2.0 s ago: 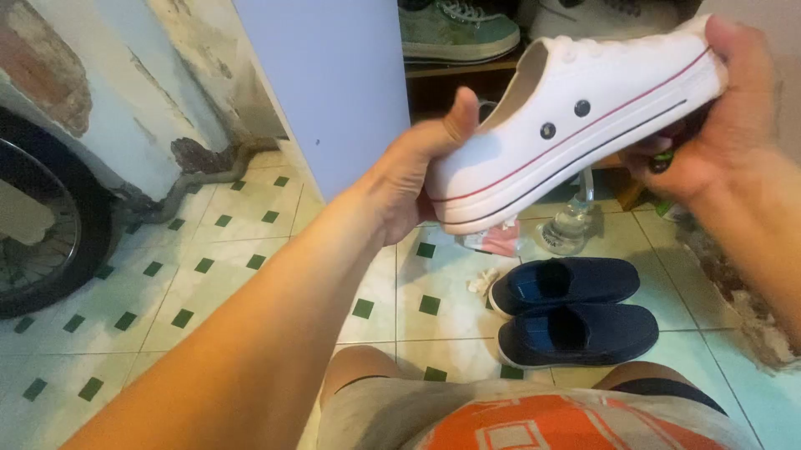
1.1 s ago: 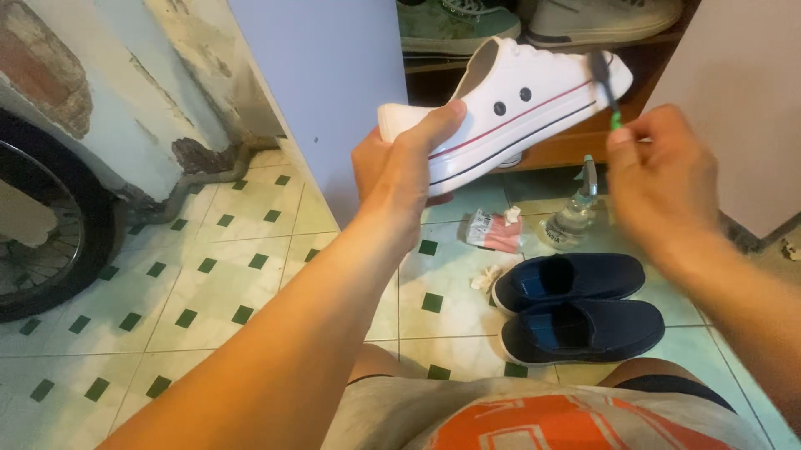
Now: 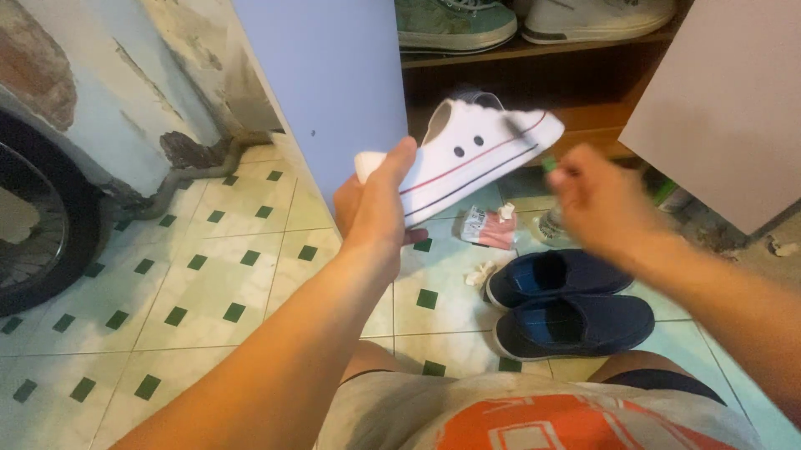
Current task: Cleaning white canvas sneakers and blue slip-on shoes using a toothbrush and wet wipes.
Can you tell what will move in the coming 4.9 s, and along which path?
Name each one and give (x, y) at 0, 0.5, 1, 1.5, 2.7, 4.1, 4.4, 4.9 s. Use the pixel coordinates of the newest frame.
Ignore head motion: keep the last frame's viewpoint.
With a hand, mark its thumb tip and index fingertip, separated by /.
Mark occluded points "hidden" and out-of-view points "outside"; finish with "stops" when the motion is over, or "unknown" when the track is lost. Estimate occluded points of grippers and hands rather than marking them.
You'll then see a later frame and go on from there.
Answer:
white sneaker with red stripe: (461, 160) (441, 164) (430, 144) (425, 142) (484, 123) (497, 112) (503, 99) (498, 97)
green and black toothbrush: (544, 160) (527, 143) (480, 92) (467, 108) (550, 71) (616, 32) (499, 135) (492, 131)
crumpled white wet wipe: hidden (460, 115) (460, 115) (471, 127) (536, 79) (584, 27) (491, 123) (468, 116)
left hand: (407, 142)/(407, 164) (409, 149)/(402, 174) (405, 132)/(391, 154) (403, 130)/(379, 148) (438, 105)/(443, 132) (437, 96)/(436, 124) stops
right hand: (554, 178)/(562, 179) (542, 164)/(536, 157) (492, 110)/(479, 121) (478, 115)/(482, 111) (545, 89)/(555, 81) (607, 49)/(612, 56) (516, 145)/(514, 125) (507, 128)/(499, 113)

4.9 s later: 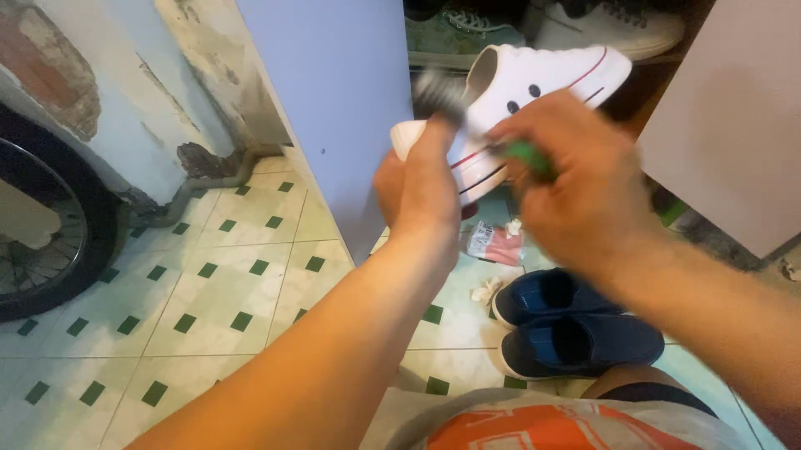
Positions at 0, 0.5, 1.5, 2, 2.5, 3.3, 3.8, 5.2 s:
white sneaker with red stripe: (511, 110) (525, 130) (513, 124) (507, 124) (522, 126) (512, 105) (541, 102) (570, 133)
green and black toothbrush: (503, 145) (616, 55) (580, 112) (550, 107) (624, 39) (493, 160) (493, 158) (782, 60)
crumpled white wet wipe: (479, 129) (601, 62) (543, 99) (568, 69) (592, 41) (483, 141) (494, 131) (706, 97)
left hand: (450, 108)/(450, 137) (465, 108)/(464, 135) (467, 99)/(460, 128) (468, 98)/(461, 131) (468, 103)/(457, 135) (454, 112)/(448, 149) (456, 101)/(455, 126) (478, 84)/(487, 124)
right hand: (519, 142)/(510, 126) (632, 76)/(617, 59) (590, 114)/(555, 95) (568, 118)/(540, 104) (623, 57)/(622, 60) (507, 155)/(493, 134) (528, 147)/(513, 134) (722, 89)/(720, 93)

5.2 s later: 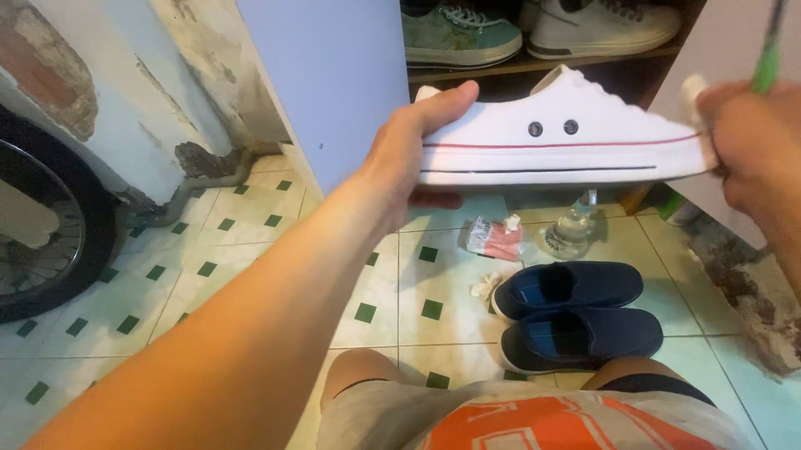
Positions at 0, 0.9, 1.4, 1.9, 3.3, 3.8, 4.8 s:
white sneaker with red stripe: (561, 135) (480, 153) (468, 191) (483, 209) (463, 199) (440, 165) (455, 176)
green and black toothbrush: (768, 60) (706, 59) (504, 101) (496, 27) (544, 91) (487, 248) (560, 75)
crumpled white wet wipe: (695, 98) (612, 103) (485, 114) (466, 43) (492, 124) (454, 239) (486, 138)
left hand: (466, 87)/(477, 127) (461, 61)/(469, 59) (448, 90)/(476, 99) (472, 108)/(465, 100) (436, 109)/(455, 119) (401, 79)/(412, 80) (393, 86)/(409, 94)
right hand: (710, 89)/(709, 93) (628, 100)/(626, 98) (499, 112)/(502, 106) (481, 53)/(487, 46) (495, 141)/(494, 137) (481, 247)/(470, 237) (503, 128)/(506, 121)

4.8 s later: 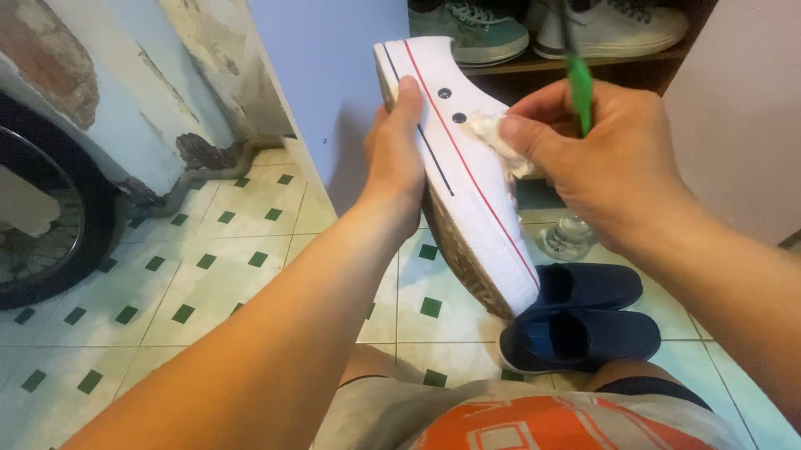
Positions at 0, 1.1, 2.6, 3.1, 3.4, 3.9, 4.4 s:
white sneaker with red stripe: (463, 175) (441, 169) (442, 149) (451, 148) (450, 153) (431, 170) (417, 182)
green and black toothbrush: (577, 75) (552, 204) (641, 172) (734, 146) (620, 133) (586, 77) (610, 107)
crumpled white wet wipe: (498, 138) (492, 253) (529, 212) (566, 181) (543, 149) (530, 89) (548, 106)
left hand: (403, 82)/(419, 91) (384, 88)/(424, 94) (363, 108)/(419, 93) (372, 114)/(434, 83) (393, 97)/(452, 83) (452, 99)/(486, 107) (515, 130)/(529, 148)
right hand: (516, 127)/(519, 120) (521, 249)/(513, 248) (554, 218)/(537, 206) (578, 183)/(564, 179) (554, 165)/(553, 163) (540, 104)/(545, 98) (572, 115)/(578, 121)

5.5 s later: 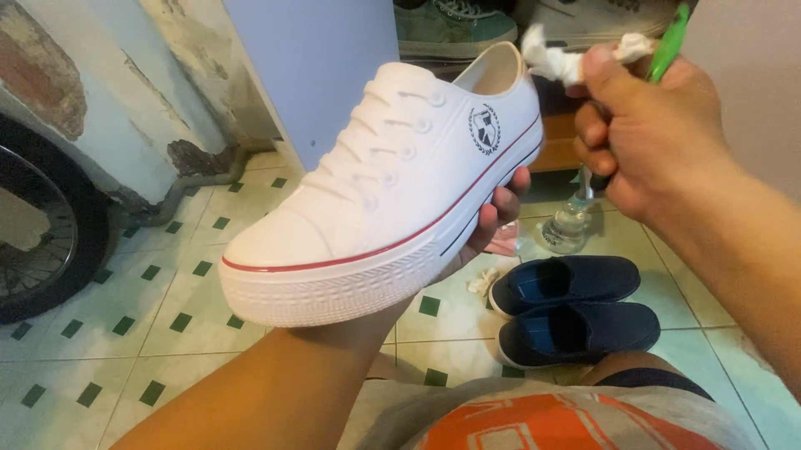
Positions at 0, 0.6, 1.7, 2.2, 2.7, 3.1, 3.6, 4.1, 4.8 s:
white sneaker with red stripe: (394, 190) (397, 191) (382, 191) (382, 201) (387, 213) (380, 208) (403, 220) (422, 220) (425, 214)
green and black toothbrush: (663, 60) (615, 70) (540, 110) (495, 154) (460, 179) (399, 182) (487, 214) (514, 103) (478, 95)
crumpled white wet wipe: (566, 63) (558, 79) (507, 100) (460, 126) (395, 181) (382, 205) (407, 220) (451, 88) (437, 84)
left hand: (420, 101)/(468, 129) (444, 92)/(482, 132) (416, 129)/(465, 152) (437, 155)/(474, 168) (466, 198)/(462, 180) (453, 196)/(467, 180) (494, 210)/(486, 156) (405, 134)/(486, 171) (415, 119)/(475, 142)
right hand: (591, 54)/(584, 62) (555, 100)/(562, 100) (518, 124)/(527, 128) (479, 152)/(486, 151) (429, 187)/(433, 182) (398, 217)/(405, 213) (453, 219)/(453, 213) (467, 130)/(482, 134) (477, 94)/(484, 84)

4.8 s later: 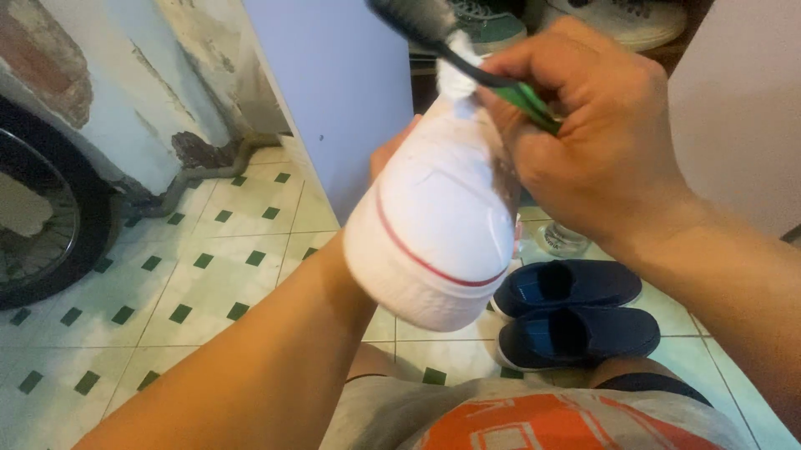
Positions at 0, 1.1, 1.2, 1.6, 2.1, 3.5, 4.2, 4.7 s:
white sneaker with red stripe: (438, 206) (446, 205) (445, 202) (439, 195) (448, 201) (448, 198) (440, 165) (416, 181)
green and black toothbrush: (498, 85) (632, 62) (604, 76) (617, 79) (524, 134) (490, 124) (515, 129) (642, 92)
crumpled white wet wipe: (457, 72) (539, 120) (532, 134) (519, 141) (496, 138) (460, 152) (480, 157) (555, 135)
left hand: (431, 110)/(492, 134) (411, 115)/(495, 126) (410, 115)/(497, 128) (402, 110)/(486, 116) (401, 104)/(472, 102) (402, 115)/(452, 112) (393, 104)/(439, 95) (379, 104)/(427, 94)
right hand: (497, 84)/(504, 73) (559, 107)/(535, 70) (545, 120)/(520, 114) (535, 162)/(526, 122) (508, 159)/(506, 140) (478, 156)/(475, 145) (494, 175)/(480, 171) (553, 135)/(557, 137)

